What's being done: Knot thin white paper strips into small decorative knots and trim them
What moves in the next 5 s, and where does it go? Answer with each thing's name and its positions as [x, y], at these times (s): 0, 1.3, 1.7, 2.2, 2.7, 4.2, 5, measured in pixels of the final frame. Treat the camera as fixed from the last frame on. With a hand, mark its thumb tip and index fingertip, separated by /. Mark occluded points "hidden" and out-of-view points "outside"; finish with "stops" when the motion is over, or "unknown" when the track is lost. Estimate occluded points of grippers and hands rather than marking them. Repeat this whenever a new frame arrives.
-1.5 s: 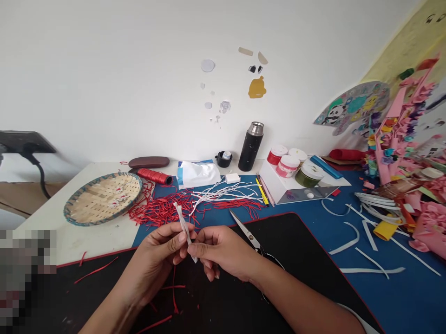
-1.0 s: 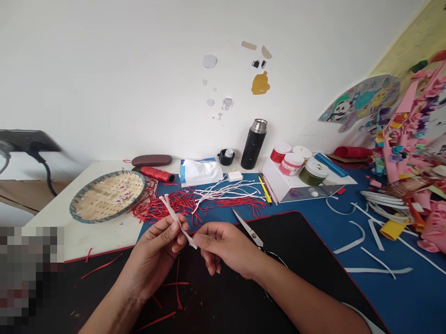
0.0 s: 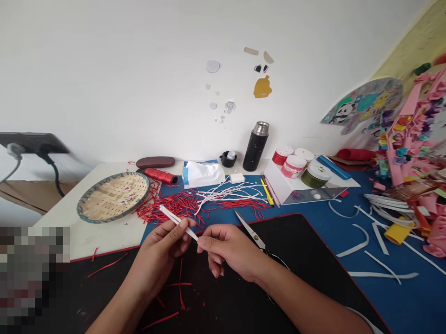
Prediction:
thin white paper strip: [180, 224] [181, 224] [186, 228] [188, 228] [191, 229] [192, 224] [191, 231]
left hand: [190, 221]/[195, 223] [189, 221]/[190, 224] [199, 228]/[199, 232] [194, 226]/[194, 228] [194, 224]/[196, 226] [190, 220]/[189, 227] [188, 226]/[179, 240]
right hand: [194, 239]/[201, 251] [197, 234]/[201, 246] [197, 232]/[198, 245] [198, 234]/[200, 246] [198, 231]/[201, 242] [199, 227]/[204, 241] [198, 234]/[205, 243]

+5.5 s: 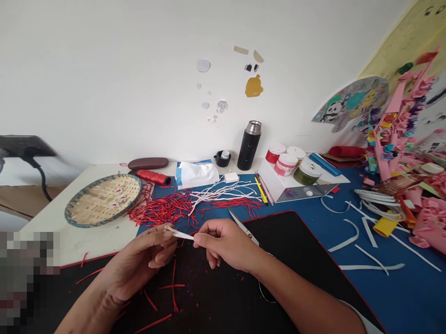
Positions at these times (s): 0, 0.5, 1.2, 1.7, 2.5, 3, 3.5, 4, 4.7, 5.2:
left hand: [177, 231]/[166, 248] [169, 220]/[163, 233] [173, 226]/[165, 239] [177, 228]/[168, 240] [180, 231]/[185, 224] [182, 228]/[184, 229] [182, 225]/[183, 231] [180, 224]/[182, 225] [185, 229]/[187, 229] [186, 227]/[189, 228]

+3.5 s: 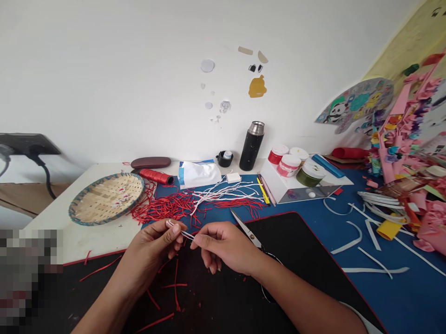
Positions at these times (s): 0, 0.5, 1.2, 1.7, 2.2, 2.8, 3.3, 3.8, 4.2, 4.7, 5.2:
thin white paper strip: [184, 233] [185, 233] [188, 233] [190, 232] [191, 229] [191, 232] [188, 235] [185, 230] [181, 223] [177, 223] [174, 222]
left hand: [185, 224]/[185, 230] [184, 224]/[185, 225] [188, 228]/[189, 229] [190, 226]/[191, 228] [189, 224]/[185, 237] [189, 225]/[184, 237] [188, 223]/[176, 246] [179, 218]/[171, 237] [168, 211]/[164, 224] [190, 229]/[192, 226] [182, 224]/[184, 222]
right hand: [190, 237]/[193, 250] [189, 241]/[197, 248] [192, 233]/[194, 245] [195, 234]/[197, 243] [198, 233]/[199, 243] [197, 235]/[198, 244] [195, 238]/[196, 247] [192, 232]/[192, 247] [193, 233]/[194, 248] [191, 234]/[190, 249] [194, 233]/[189, 247]

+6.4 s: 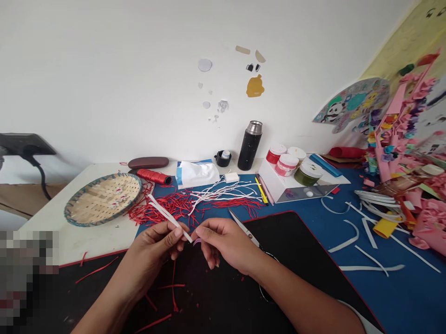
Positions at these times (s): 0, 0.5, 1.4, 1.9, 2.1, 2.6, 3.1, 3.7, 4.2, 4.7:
thin white paper strip: [173, 220] [190, 236] [192, 240] [191, 234] [192, 234] [192, 235] [189, 234] [188, 232] [186, 229] [182, 231]
left hand: [186, 229]/[187, 234] [199, 242]/[196, 261] [196, 244]/[191, 261] [198, 238]/[196, 253] [204, 241]/[202, 254] [201, 236]/[198, 249] [195, 234]/[194, 251] [193, 231]/[192, 249] [191, 230]/[190, 247] [188, 231]/[190, 237]
right hand: [192, 227]/[193, 241] [191, 230]/[192, 234] [192, 238]/[197, 239] [193, 230]/[190, 234] [195, 224]/[196, 236] [189, 238]/[193, 233] [188, 235]/[196, 235] [190, 230]/[196, 247] [188, 234]/[191, 248] [190, 231]/[191, 247]

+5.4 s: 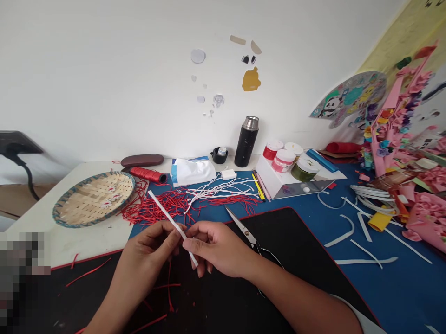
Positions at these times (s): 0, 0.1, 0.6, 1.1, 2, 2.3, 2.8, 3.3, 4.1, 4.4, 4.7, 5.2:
left hand: [187, 228]/[183, 239] [185, 229]/[183, 239] [184, 227]/[186, 240] [182, 227]/[184, 243] [180, 229]/[184, 226] [178, 229]/[180, 228] [180, 228]/[180, 230] [178, 230]/[177, 229] [179, 227]/[177, 228] [179, 229]/[179, 227] [180, 231]/[184, 226] [178, 235]/[183, 233]
right hand: [176, 245]/[182, 248] [174, 244]/[183, 248] [180, 242]/[186, 252] [181, 244]/[184, 254] [182, 244]/[183, 256] [181, 242]/[182, 254] [183, 240]/[182, 253] [180, 242]/[185, 256] [181, 234]/[181, 248] [183, 235]/[185, 251] stops

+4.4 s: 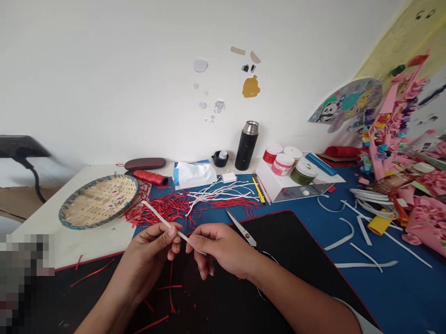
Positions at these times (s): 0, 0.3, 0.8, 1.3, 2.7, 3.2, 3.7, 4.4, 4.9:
thin white paper strip: [174, 230] [175, 230] [174, 231] [173, 228] [176, 229] [187, 246] [187, 250] [188, 252] [187, 254]
left hand: [181, 230]/[181, 229] [182, 233]/[186, 228] [181, 236]/[185, 235] [179, 235]/[184, 229] [180, 232]/[183, 229] [190, 247]/[194, 246] [192, 253]/[192, 256] [193, 253]/[193, 256] [192, 249]/[193, 252]
right hand: [185, 237]/[187, 253] [185, 239]/[188, 254] [185, 240]/[186, 258] [185, 239]/[186, 254] [186, 233]/[188, 249] [191, 229]/[192, 232] [187, 237]/[190, 236] [188, 240]/[193, 241] [191, 241]/[191, 245]

